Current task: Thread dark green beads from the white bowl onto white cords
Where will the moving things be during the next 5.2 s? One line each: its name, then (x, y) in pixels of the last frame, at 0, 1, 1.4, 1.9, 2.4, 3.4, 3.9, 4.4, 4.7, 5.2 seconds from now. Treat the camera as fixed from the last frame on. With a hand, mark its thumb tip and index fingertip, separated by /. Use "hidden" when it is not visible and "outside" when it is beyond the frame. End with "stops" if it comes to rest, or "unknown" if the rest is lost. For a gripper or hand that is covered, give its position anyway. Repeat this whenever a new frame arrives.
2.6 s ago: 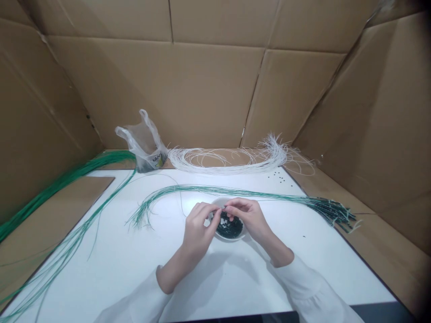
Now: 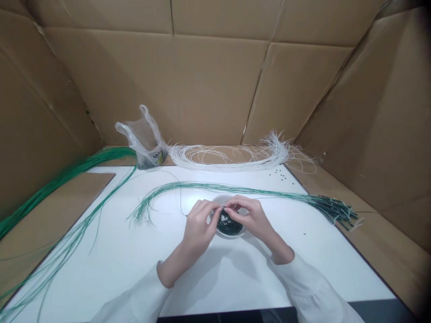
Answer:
thin green cord: (181, 200) (185, 199) (185, 200) (186, 199) (185, 195) (188, 195) stops
left hand: (219, 211)/(222, 211) (220, 211)/(224, 212) (223, 213)/(225, 205) (220, 210)/(223, 206) (216, 201)/(214, 203) (211, 198)/(211, 204) (221, 205)/(225, 217) (226, 211)/(229, 223) (226, 212)/(229, 223) (221, 207)/(226, 210)
right hand: (227, 209)/(226, 210) (228, 211)/(226, 210) (230, 207)/(228, 208) (231, 203)/(231, 204) (231, 227)/(229, 229) (231, 205)/(227, 200) (229, 207)/(230, 207) (229, 209)/(229, 210) (232, 207)/(234, 209) (234, 203)/(233, 200)

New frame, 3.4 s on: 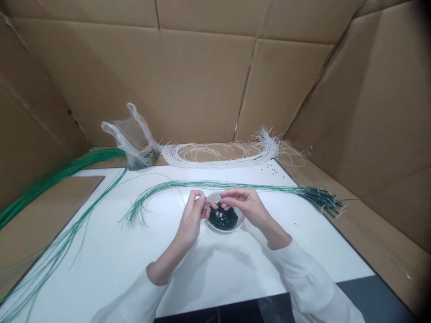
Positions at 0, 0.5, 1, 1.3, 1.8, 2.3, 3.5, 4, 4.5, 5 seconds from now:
left hand: (205, 195)/(205, 201) (215, 201)/(220, 213) (220, 207)/(224, 219) (220, 208)/(224, 219) (215, 203)/(220, 206) (216, 205)/(218, 205) (218, 206)/(222, 205) (218, 207)/(222, 206) (216, 206)/(219, 207) (218, 207)/(218, 200)
right hand: (225, 201)/(221, 196) (223, 202)/(224, 203) (223, 205)/(223, 205) (226, 202)/(228, 205) (228, 199)/(227, 196) (227, 201)/(225, 197) (229, 199)/(226, 198) (229, 199)/(227, 198) (228, 202)/(225, 201) (225, 202)/(224, 201)

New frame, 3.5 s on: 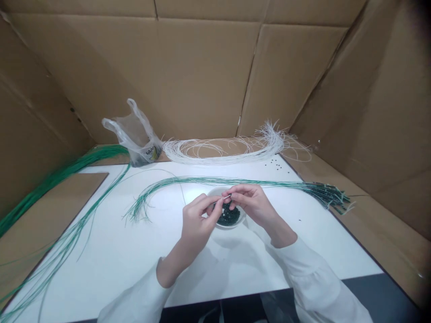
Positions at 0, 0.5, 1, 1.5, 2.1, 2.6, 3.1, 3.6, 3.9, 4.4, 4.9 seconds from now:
left hand: (220, 203)/(224, 201) (220, 203)/(224, 202) (218, 202)/(221, 203) (220, 203)/(220, 196) (207, 195)/(208, 202) (213, 197)/(210, 203) (214, 199)/(211, 206) (214, 199)/(211, 206) (212, 201)/(217, 200) (216, 199)/(218, 200) (216, 200)/(219, 201)
right hand: (231, 196)/(228, 194) (231, 196)/(229, 194) (229, 199)/(227, 197) (227, 198)/(226, 197) (228, 195)/(227, 195) (227, 199)/(226, 199) (224, 203)/(223, 201) (224, 203)/(221, 203) (225, 202)/(223, 202) (226, 200)/(224, 199) (225, 200)/(222, 198)

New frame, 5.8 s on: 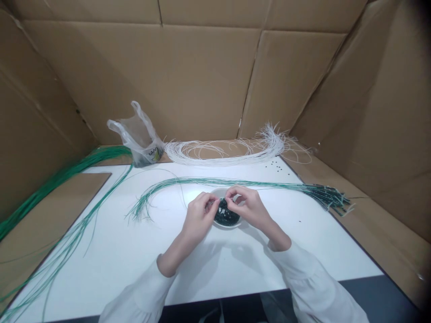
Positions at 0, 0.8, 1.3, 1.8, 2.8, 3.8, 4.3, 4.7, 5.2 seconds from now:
left hand: (218, 201)/(219, 205) (218, 200)/(218, 203) (216, 197)/(219, 204) (215, 204)/(213, 207) (208, 201)/(211, 196) (213, 194)/(215, 203) (215, 197)/(215, 198) (215, 200)/(215, 201) (216, 201)/(216, 203)

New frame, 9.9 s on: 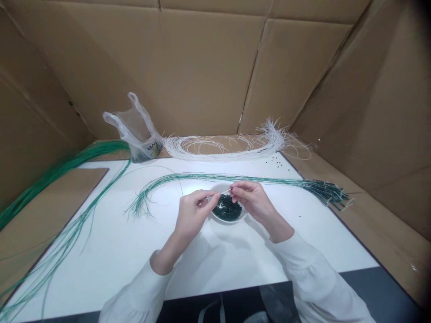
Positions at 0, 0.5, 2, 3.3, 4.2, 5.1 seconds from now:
small dark green bead: (230, 188) (230, 189) (224, 195) hidden hidden hidden
left hand: (219, 197)/(219, 199) (219, 197)/(219, 200) (221, 200)/(223, 201) (213, 192)/(216, 192) (220, 198)/(220, 200) (212, 190)/(212, 193)
right hand: (232, 190)/(232, 187) (232, 191)/(233, 188) (227, 199)/(225, 190) (224, 199)/(223, 194) (225, 197)/(223, 195) (232, 201)/(228, 209)

